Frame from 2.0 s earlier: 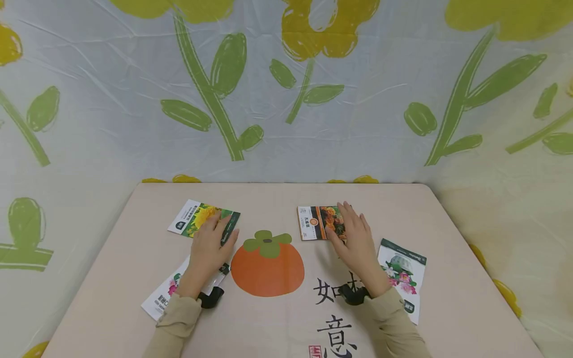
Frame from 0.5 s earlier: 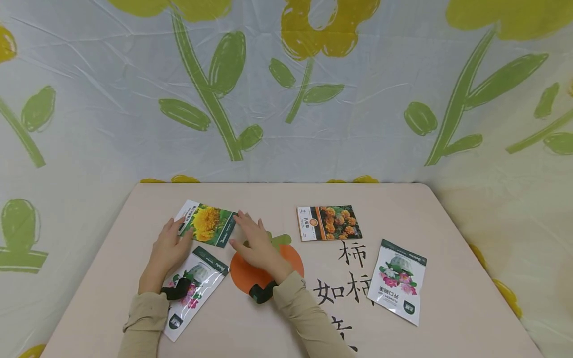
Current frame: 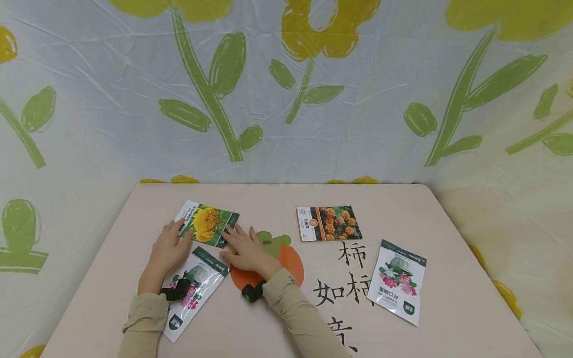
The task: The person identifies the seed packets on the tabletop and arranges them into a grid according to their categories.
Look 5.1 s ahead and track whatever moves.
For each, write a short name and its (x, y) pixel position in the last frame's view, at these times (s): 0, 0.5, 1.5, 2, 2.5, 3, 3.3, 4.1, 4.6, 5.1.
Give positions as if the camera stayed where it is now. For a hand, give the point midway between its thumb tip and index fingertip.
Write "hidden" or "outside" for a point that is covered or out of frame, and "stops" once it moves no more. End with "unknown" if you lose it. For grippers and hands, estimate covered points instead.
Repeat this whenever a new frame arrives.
yellow flower seed packet: (204, 224) (204, 224) (212, 218) (220, 218) (226, 217) (226, 215) (231, 216) (238, 214) (240, 215) (245, 215)
left hand: (196, 224) (199, 225) (212, 214) (224, 212) (232, 210) (235, 218) (240, 223) (247, 225) (248, 225) (252, 226)

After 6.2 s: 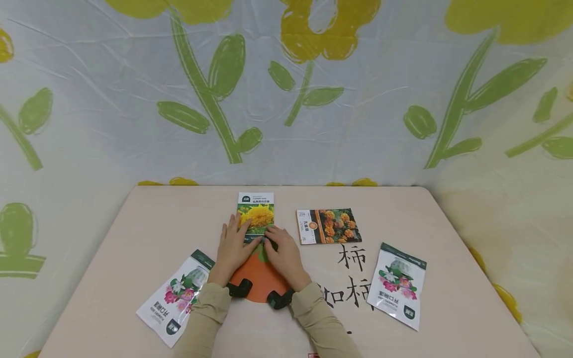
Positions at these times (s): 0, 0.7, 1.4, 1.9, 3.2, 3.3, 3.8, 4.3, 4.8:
right hand: (274, 235) (279, 233) (301, 219) (336, 211) (330, 220) (330, 219) (329, 218) (326, 217) (323, 217)

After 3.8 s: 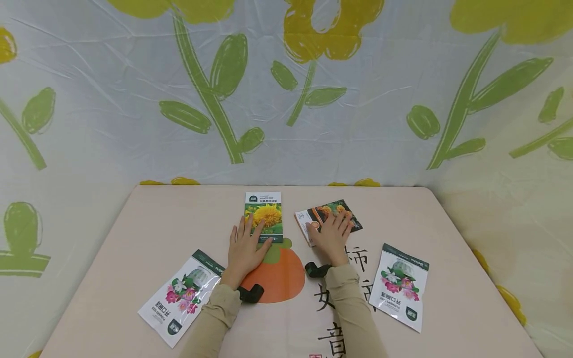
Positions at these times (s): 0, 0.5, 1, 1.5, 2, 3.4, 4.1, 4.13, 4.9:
orange marigold seed packet: (328, 223) (326, 219) (324, 218) (324, 217) (323, 216) (317, 216) stops
right hand: (331, 218) (328, 217) (325, 218) (321, 220) (321, 222) (320, 223) (313, 229) stops

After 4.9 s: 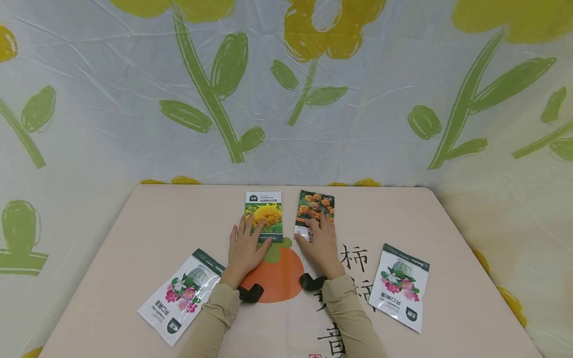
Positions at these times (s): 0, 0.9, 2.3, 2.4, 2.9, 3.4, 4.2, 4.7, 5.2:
right hand: (311, 231) (306, 229) (304, 229) (303, 229) (304, 229) (303, 229) (305, 228) (314, 222) (354, 220)

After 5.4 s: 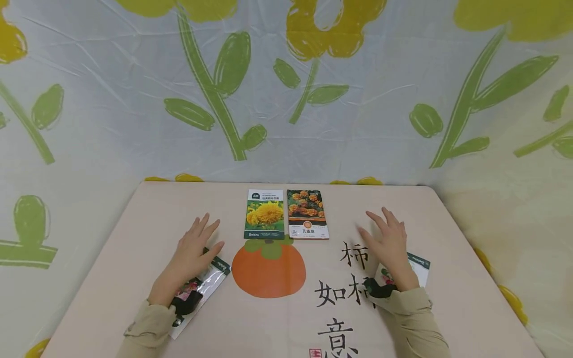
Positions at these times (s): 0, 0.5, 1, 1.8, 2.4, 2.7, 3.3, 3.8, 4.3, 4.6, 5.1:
white lotus seed packet: (187, 290) (187, 290) (188, 290) (190, 291) (193, 292) (196, 292) (195, 290) stops
left hand: (230, 233) (206, 267) (209, 290) (211, 291) (218, 294) (221, 294) (215, 296) (204, 293) (204, 283) (211, 279) (216, 277)
right hand: (373, 222) (405, 249) (406, 272) (406, 272) unknown

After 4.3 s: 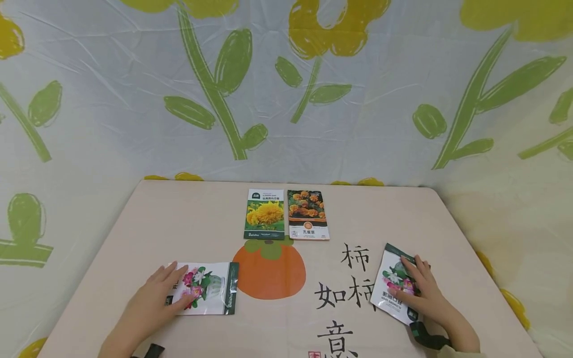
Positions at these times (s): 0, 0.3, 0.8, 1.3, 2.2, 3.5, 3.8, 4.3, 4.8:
white lotus seed packet: (196, 288) (196, 289) (197, 289) (197, 288) (194, 290) (208, 288) (214, 288) (218, 287) (226, 287)
left hand: (203, 284) (209, 280) (215, 278) (218, 282) (220, 287) (227, 295) (232, 296) (237, 295) (246, 294)

